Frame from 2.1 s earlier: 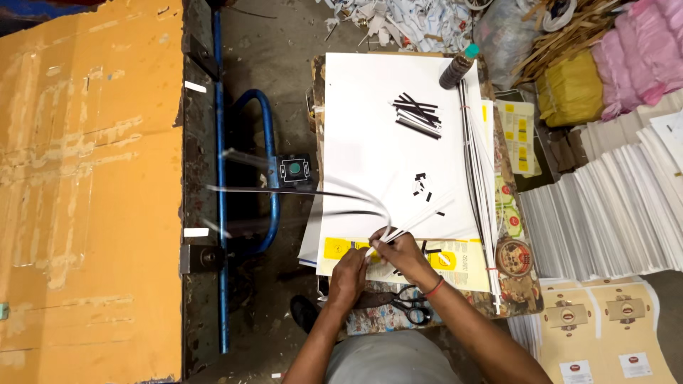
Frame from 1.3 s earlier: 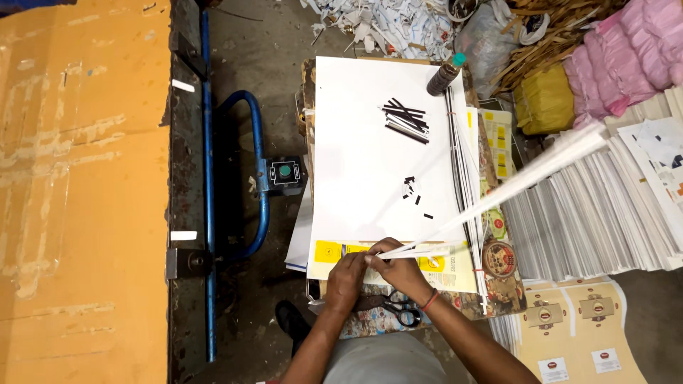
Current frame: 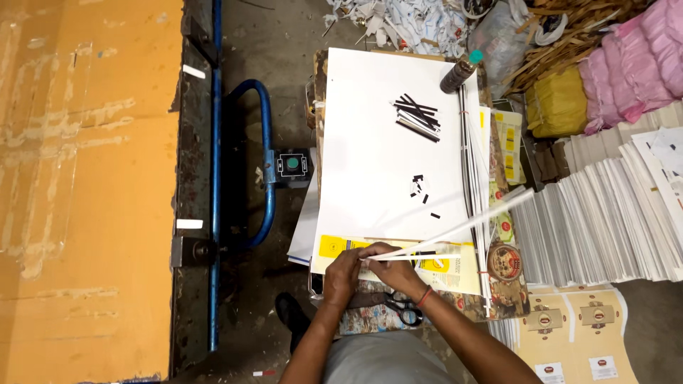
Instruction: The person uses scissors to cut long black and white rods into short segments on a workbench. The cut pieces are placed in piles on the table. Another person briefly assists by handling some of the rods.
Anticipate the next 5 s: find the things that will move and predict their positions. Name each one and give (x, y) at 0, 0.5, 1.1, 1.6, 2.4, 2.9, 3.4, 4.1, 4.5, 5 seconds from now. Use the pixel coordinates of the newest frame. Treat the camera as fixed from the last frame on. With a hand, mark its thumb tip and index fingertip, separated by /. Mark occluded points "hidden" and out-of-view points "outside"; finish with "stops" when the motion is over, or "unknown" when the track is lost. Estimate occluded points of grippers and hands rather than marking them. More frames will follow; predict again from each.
bunch of long black and white rods: (454, 230) (466, 189) (445, 198) (415, 217) (471, 207) (462, 294) (446, 261) (394, 201) (390, 202) (388, 202)
left hand: (358, 259)/(358, 249) (361, 264)/(361, 254) (336, 276)/(331, 264) (389, 275)/(386, 248) (403, 277)/(403, 268) (403, 271)/(407, 262) (403, 266)/(404, 259) (331, 294)/(331, 289) (323, 289)/(323, 288) (317, 282)/(317, 281)
right hand: (365, 260)/(360, 254) (363, 260)/(364, 256) (364, 262)/(364, 258) (361, 280)/(361, 268) (359, 278)/(361, 271) (359, 271)/(358, 265) (355, 272)/(354, 264) (339, 280)/(339, 273) (331, 281)/(328, 274) (381, 260)/(384, 255)

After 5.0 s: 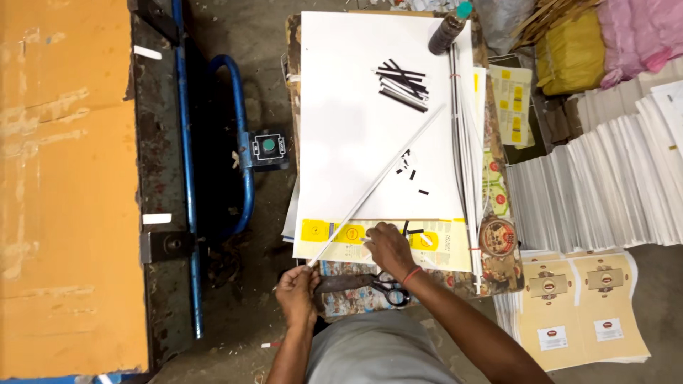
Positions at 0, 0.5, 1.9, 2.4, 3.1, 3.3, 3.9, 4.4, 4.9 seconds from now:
large black-handled scissors: (372, 282) (372, 282) (372, 282) (372, 282) (372, 282) (372, 282) (371, 278) (377, 298) (350, 283)
short black rod piece: (367, 239) hidden (316, 268) (311, 270) (308, 269) (306, 268) (305, 257) (313, 260) (316, 266)
left hand: (306, 269)/(306, 269) (307, 267)/(307, 267) (308, 272)/(311, 271) (308, 272)/(302, 268) (307, 272)/(299, 267) (308, 271)/(300, 267) (298, 265)/(288, 262) (305, 267)/(297, 264) (310, 272)/(302, 269)
right hand: (369, 245)/(371, 239) (352, 252)/(350, 250) (335, 268)/(321, 267) (330, 271)/(315, 272) (325, 269)/(311, 271) (332, 270)/(314, 267) (400, 291)/(378, 268) (394, 323)/(392, 324) (350, 299)/(361, 305)

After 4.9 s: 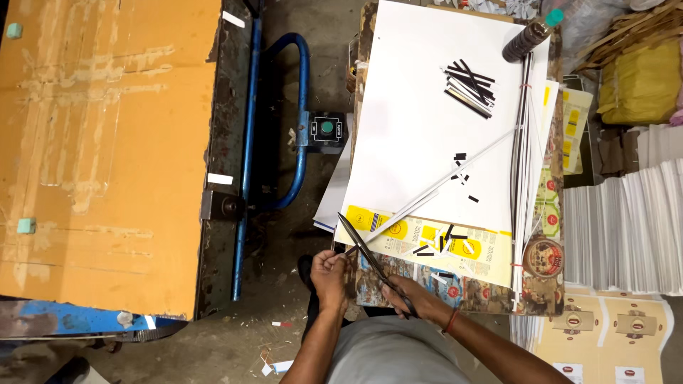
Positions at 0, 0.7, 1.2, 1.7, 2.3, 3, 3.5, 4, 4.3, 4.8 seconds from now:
large black-handled scissors: (381, 274) (379, 277) (387, 280) (396, 275) stops
short black rod piece: (349, 252) (350, 254) (325, 263) (396, 245) (428, 244) (401, 262) (400, 263) (398, 264) (395, 261) (393, 254)
left hand: (342, 256)/(334, 252) (342, 258)/(334, 254) (318, 270)/(316, 262) (384, 247)/(385, 247) (372, 238)/(370, 227) (341, 250)/(340, 239) (332, 256)/(329, 244) (332, 256)/(329, 244) (369, 251)/(355, 226) (365, 237)/(366, 232)
right hand: (381, 289)/(389, 297) (376, 291)/(387, 302) (404, 297)/(406, 285) (409, 244)/(407, 234) (436, 246)/(436, 241) (410, 259)/(409, 256) (407, 260)/(407, 257) (405, 261)/(406, 258) (403, 258)/(403, 256) (401, 248)/(402, 242)

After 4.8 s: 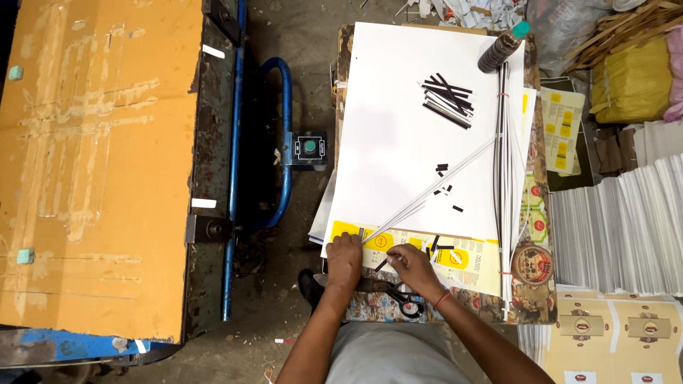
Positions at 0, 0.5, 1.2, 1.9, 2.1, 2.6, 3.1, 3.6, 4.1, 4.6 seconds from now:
bunch of long black and white rods: (425, 193) (423, 190) (381, 173) (390, 177) (389, 175) (428, 202) (501, 229) (508, 198) (493, 179) (504, 206)
left hand: (354, 250)/(354, 245) (364, 250)/(363, 250) (357, 254)/(366, 257) (363, 262)/(371, 265) (365, 260)/(372, 263) (370, 267)/(374, 265) (366, 258)/(366, 249) (369, 260)/(366, 246) (368, 259)/(369, 251) (366, 260)/(364, 240)
right hand: (388, 259)/(390, 253) (380, 246)/(378, 243) (392, 264)/(388, 264) (371, 253)/(368, 242) (367, 250)/(371, 239) (373, 261)/(374, 256) (379, 251)/(379, 248) (376, 253)/(376, 249) (368, 258)/(368, 252) (367, 259)/(370, 255)

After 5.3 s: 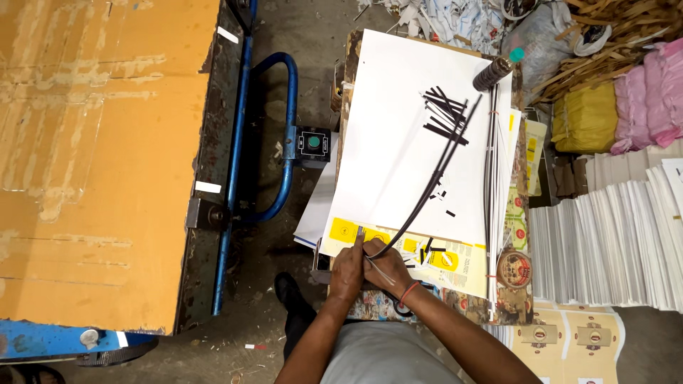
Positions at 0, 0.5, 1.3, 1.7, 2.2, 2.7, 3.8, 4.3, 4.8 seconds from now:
bunch of long black and white rods: (435, 178) (429, 176) (383, 187) (382, 189) (381, 188) (395, 200) (395, 182) stops
large black-handled scissors: (382, 287) (382, 287) (384, 279) (387, 297) (399, 304) (374, 285) (374, 285) (381, 281) (381, 281)
left hand: (358, 260)/(360, 234) (336, 262)/(337, 250) (337, 269)/(340, 270) (334, 267)/(338, 269) (333, 267)/(338, 266) (338, 272)/(342, 273) (336, 272)/(341, 273) (370, 273)/(368, 280) (401, 261)/(400, 258)
right hand: (365, 257)/(366, 252) (362, 259)/(362, 256) (403, 302)/(395, 279) (392, 319)/(400, 310) (413, 321)/(409, 324) (378, 301)/(386, 308) (372, 303)/(387, 307) (397, 275)/(391, 264) (430, 258)/(429, 254)

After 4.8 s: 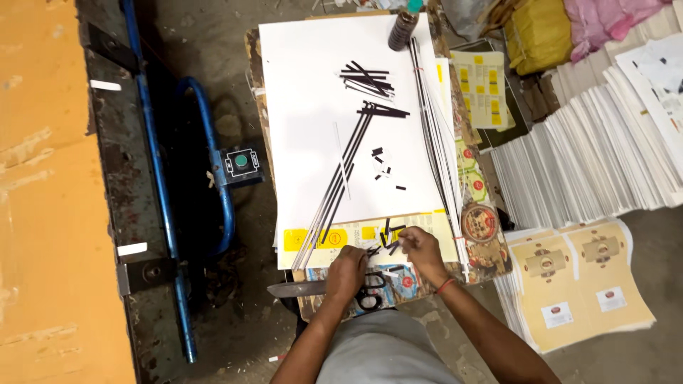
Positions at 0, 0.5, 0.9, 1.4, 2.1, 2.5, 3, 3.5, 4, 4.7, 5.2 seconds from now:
bunch of long black and white rods: (338, 181) (338, 181) (342, 177) (344, 173) (353, 177) (355, 182) (280, 213) (293, 206) (340, 205) (409, 179) (368, 176)
short black rod piece: (394, 247) (388, 230) (370, 237) (345, 247) (347, 245) (349, 246) (323, 240) hidden hidden hidden hidden
single medium-length white and black rod: (343, 161) (343, 161) (338, 162) (324, 195) hidden hidden hidden hidden hidden hidden hidden
left hand: (364, 257)/(363, 253) (327, 250)/(319, 241) (327, 245)/(306, 226) (332, 226)/(306, 212) (323, 226)/(322, 222) (324, 220)/(324, 219) (295, 234)/(303, 235) (310, 243)/(318, 237) (333, 246)/(331, 241) (339, 237)/(337, 227) (338, 251)/(333, 242)
right hand: (399, 240)/(398, 237) (393, 226)/(394, 223) (351, 200)/(360, 198) (341, 230)/(344, 233) (353, 236)/(353, 235) (353, 236)/(352, 237) (331, 228)/(327, 227) (320, 233)/(318, 220) (325, 231)/(320, 220) (327, 243)/(327, 234) (333, 235)/(337, 235)

